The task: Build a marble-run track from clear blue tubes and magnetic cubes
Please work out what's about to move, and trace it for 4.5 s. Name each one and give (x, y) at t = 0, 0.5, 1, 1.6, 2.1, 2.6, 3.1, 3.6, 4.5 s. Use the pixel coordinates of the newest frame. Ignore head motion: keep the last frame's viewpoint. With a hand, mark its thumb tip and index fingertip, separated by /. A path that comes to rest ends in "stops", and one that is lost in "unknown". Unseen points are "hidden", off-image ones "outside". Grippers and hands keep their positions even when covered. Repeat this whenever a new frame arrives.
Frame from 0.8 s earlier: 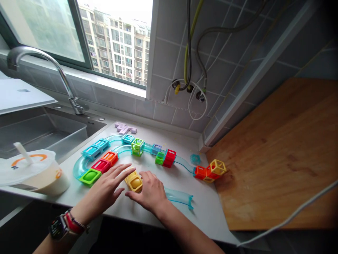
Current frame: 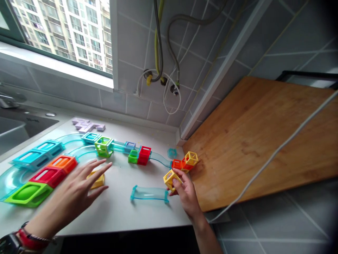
yellow magnetic cube: (172, 180) (172, 180) (171, 170) (185, 153) stops
clear blue track tube: (150, 194) (150, 194) (150, 194) (150, 194) (150, 194) (150, 194) (154, 179) (168, 145) (168, 143)
left hand: (110, 185)/(114, 166) (170, 184)/(170, 169) (172, 176)/(174, 161) (188, 159)/(188, 150) (190, 161)/(190, 148) (162, 183)/(167, 164) (151, 188)/(152, 178) (171, 141)/(172, 145) (176, 144)/(173, 143)
right hand: (174, 179)/(172, 170) (171, 187)/(174, 172) (182, 179)/(183, 167) (195, 162)/(198, 154) (194, 161)/(195, 155) (194, 163)/(195, 156) (190, 165)/(195, 156) (188, 165)/(193, 158) (187, 165)/(191, 159)

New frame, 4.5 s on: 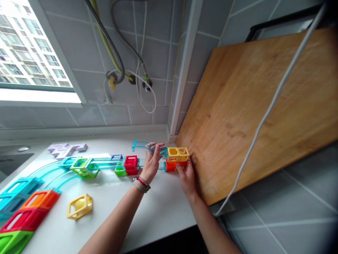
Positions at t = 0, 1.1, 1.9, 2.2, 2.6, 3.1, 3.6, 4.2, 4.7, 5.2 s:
yellow magnetic cube: (173, 154) (169, 156) (168, 156) (163, 168) (155, 186) (153, 189) (149, 189) (146, 188) (153, 184) (158, 176)
yellow magnetic cube: (80, 207) (80, 207) (80, 207) (80, 207) (80, 207) (80, 207) (80, 207) (87, 207) (125, 190) (139, 187)
clear blue track tube: (149, 147) (150, 152) (150, 190) (148, 212) (144, 214) (142, 216) (138, 216) (138, 212) stops
left hand: (158, 146)/(157, 145) (160, 151)/(157, 150) (153, 200)/(147, 193) (142, 224)/(137, 206) (143, 229)/(135, 203) (140, 231)/(133, 207) (129, 213)/(130, 202) (90, 212)/(88, 196) (128, 194)/(128, 180) (139, 190)/(144, 184)
right hand: (178, 164)/(183, 155) (169, 162)/(167, 148) (169, 160)/(172, 147) unknown

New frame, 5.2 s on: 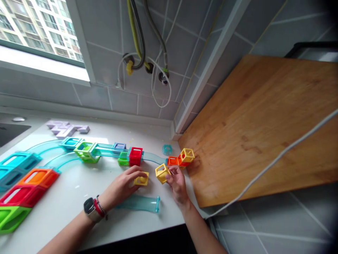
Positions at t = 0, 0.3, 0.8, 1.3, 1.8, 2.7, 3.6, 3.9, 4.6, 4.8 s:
yellow magnetic cube: (163, 173) (161, 174) (164, 175) (171, 153) (180, 153) (177, 155) stops
yellow magnetic cube: (142, 179) (141, 179) (140, 183) (142, 183) (142, 183) (142, 183) (169, 144) (174, 142) (186, 154) (186, 149)
left hand: (142, 182)/(147, 177) (141, 185)/(145, 178) (145, 182)/(150, 172) (173, 162)/(172, 152) (183, 159)/(181, 150) (162, 156)/(162, 145) (170, 136)/(171, 141) (174, 137)/(172, 141) (165, 189)/(172, 185) (144, 209)/(150, 205)
right hand: (168, 177)/(171, 172) (168, 174)/(166, 169) (170, 169)/(164, 171) (181, 169)/(172, 172) (184, 166)/(190, 158) (182, 167)/(191, 157) unknown

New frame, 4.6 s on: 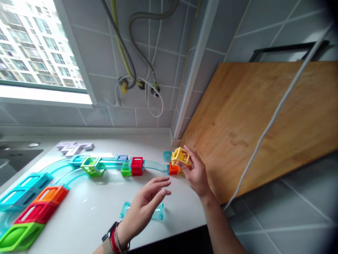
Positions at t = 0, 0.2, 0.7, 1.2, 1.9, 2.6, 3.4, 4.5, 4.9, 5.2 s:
clear blue track tube: (143, 211) (143, 211) (143, 211) (143, 211) (145, 214) (154, 162) (153, 174) (163, 154) stops
left hand: (165, 192)/(172, 188) (147, 214)/(153, 211) (134, 220)/(139, 211) (136, 220)/(141, 211) (138, 219)/(142, 207) (146, 167)/(148, 159) (151, 172)/(146, 182) (172, 160)/(172, 152) stops
right hand: (180, 163)/(185, 147) (183, 155)/(184, 142) (182, 156)/(185, 141) (183, 155)/(189, 140) (184, 156)/(186, 143) (189, 174)/(197, 162) (160, 175)/(156, 164) (184, 161)/(189, 149) (182, 160)/(181, 153) (181, 160)/(181, 154)

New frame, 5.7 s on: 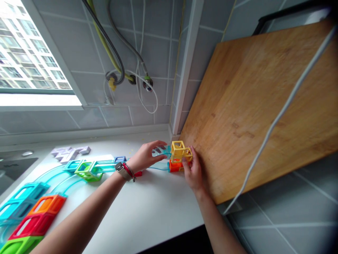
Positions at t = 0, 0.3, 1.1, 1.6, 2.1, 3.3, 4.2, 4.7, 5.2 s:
left hand: (167, 157)/(168, 147) (167, 156)/(168, 147) (140, 144)/(144, 138) (137, 166)/(142, 154) (137, 168)/(140, 157) (137, 168)/(141, 159) (139, 168)/(142, 157) (158, 160)/(159, 144) (171, 156)/(171, 148)
right hand: (185, 159)/(191, 147) (189, 158)/(189, 149) (186, 160)/(187, 151) (178, 181)/(182, 171) (148, 161)/(149, 158) (148, 160)/(150, 160) (147, 160)/(149, 163) (147, 160)/(149, 159) (176, 172)/(173, 167)

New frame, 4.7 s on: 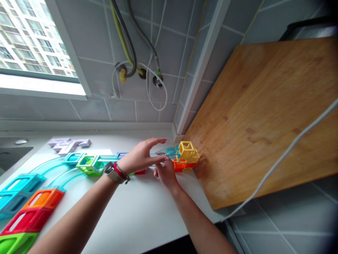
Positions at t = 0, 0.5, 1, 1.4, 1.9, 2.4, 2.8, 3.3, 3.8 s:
left hand: (167, 159)/(168, 142) (180, 156)/(179, 148) (180, 156)/(179, 147) (176, 145)/(177, 142) (145, 166)/(146, 154) (113, 202)/(113, 198) (122, 214)/(124, 214) (120, 216)/(122, 215) (122, 219)/(122, 218)
right hand: (154, 158)/(154, 158) (185, 173)/(182, 167) (191, 156)/(189, 147) (190, 156)/(190, 146) (189, 158)/(194, 147) (198, 164)/(204, 154) (173, 180)/(171, 180) (163, 187)/(164, 188) (164, 187)/(164, 188)

